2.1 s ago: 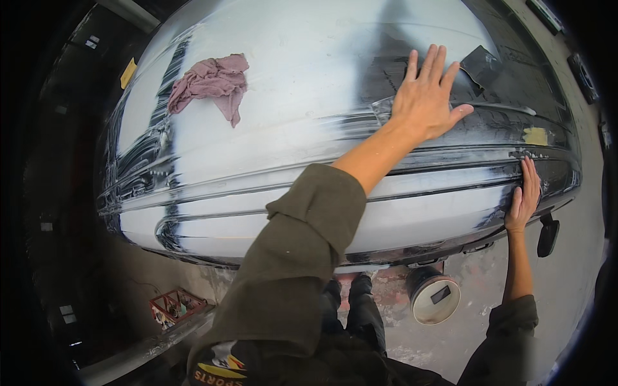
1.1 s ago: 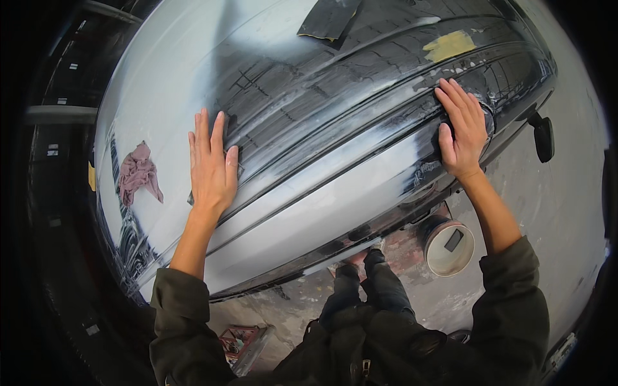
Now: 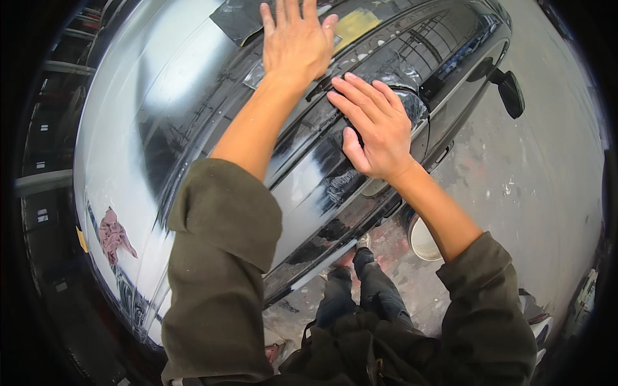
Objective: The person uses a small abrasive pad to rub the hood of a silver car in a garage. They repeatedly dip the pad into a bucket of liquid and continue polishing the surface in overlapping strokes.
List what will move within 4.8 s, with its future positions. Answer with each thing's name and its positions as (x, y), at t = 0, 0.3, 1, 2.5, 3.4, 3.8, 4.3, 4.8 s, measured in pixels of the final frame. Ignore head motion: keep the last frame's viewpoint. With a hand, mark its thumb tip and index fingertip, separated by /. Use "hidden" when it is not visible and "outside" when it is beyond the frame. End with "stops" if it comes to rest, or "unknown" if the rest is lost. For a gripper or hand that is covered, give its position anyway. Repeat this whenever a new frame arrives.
folded dark sandpaper pad with tan backing: (272, 69) (216, 151) (175, 231) (163, 242) (167, 243) (126, 203) (202, 140) (183, 139)
left hand: (327, 29)/outside (239, 110)/(221, 75) (182, 201)/(161, 172) (176, 259)/(161, 246) (174, 297)/(162, 290) (174, 299)/(162, 292) stops
right hand: (351, 129)/(337, 96) (358, 128)/(348, 95) (363, 125)/(345, 93) (378, 106)/(360, 75) (163, 239)/(155, 232) (122, 201)/(120, 193) (184, 123)/(188, 91) (174, 114)/(182, 112)

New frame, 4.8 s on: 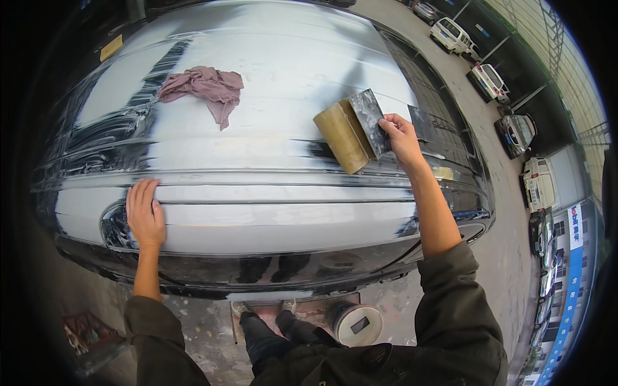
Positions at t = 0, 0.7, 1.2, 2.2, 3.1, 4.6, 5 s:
folded dark sandpaper pad with tan backing: (355, 130) (353, 163) (350, 168) (270, 147) (256, 148) (231, 151) (220, 154)
left hand: (155, 203)/(154, 181) (152, 202)/(153, 181) (154, 202)/(154, 180) (149, 208)/(149, 184) (120, 195)/(122, 186) (116, 200)/(120, 187) (103, 193)/(107, 185)
right hand: (378, 121)/(375, 123) (363, 163)/(371, 148) (355, 170)/(363, 158) (257, 147)/(262, 116) (248, 148)/(247, 117) (206, 140)/(220, 113) (180, 147)/(187, 116)

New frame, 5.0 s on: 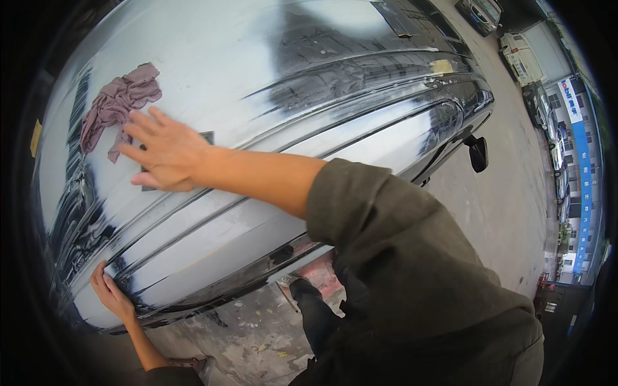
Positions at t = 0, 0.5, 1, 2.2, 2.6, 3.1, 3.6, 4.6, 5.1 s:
folded dark sandpaper pad with tan backing: (180, 160) (330, 75) (394, 65) (385, 72) (407, 53) (414, 71) (371, 81) (370, 72) (322, 87)
left hand: (103, 273)/(102, 262) (119, 252)/(117, 248) (131, 234)/(124, 236) (136, 224)/(130, 226) (136, 225)/(129, 227) (134, 230)/(127, 233) (135, 227)/(127, 230) (131, 227)/(123, 230) (142, 224)/(133, 226)
right hand: (133, 184)/(122, 146) (302, 91)/(298, 51) (378, 63)/(374, 35) (394, 77)/(392, 58) (417, 52)/(416, 44) (405, 81)/(407, 66) (372, 91)/(377, 72) (372, 86)/(378, 67) (328, 104)/(330, 78)

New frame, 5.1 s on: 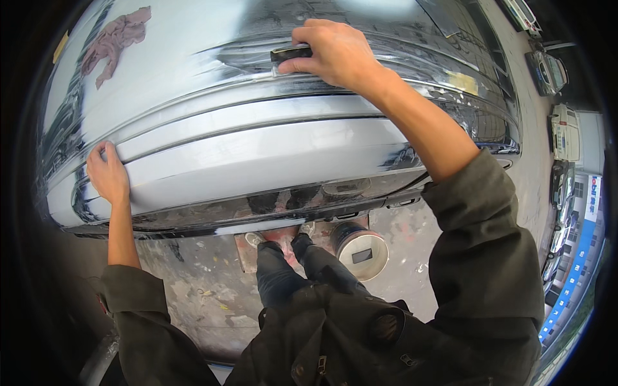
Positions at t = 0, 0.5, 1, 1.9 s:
folded dark sandpaper pad with tan backing: (291, 54) (305, 50) (347, 52) (429, 65)
left hand: (107, 145)/(102, 146) (109, 142)/(104, 141) (110, 142)/(104, 142) (415, 120)/(405, 82)
right hand: (288, 73)/(306, 46) (298, 70)/(325, 46) (327, 67)/(351, 53) (415, 79)/(431, 60)

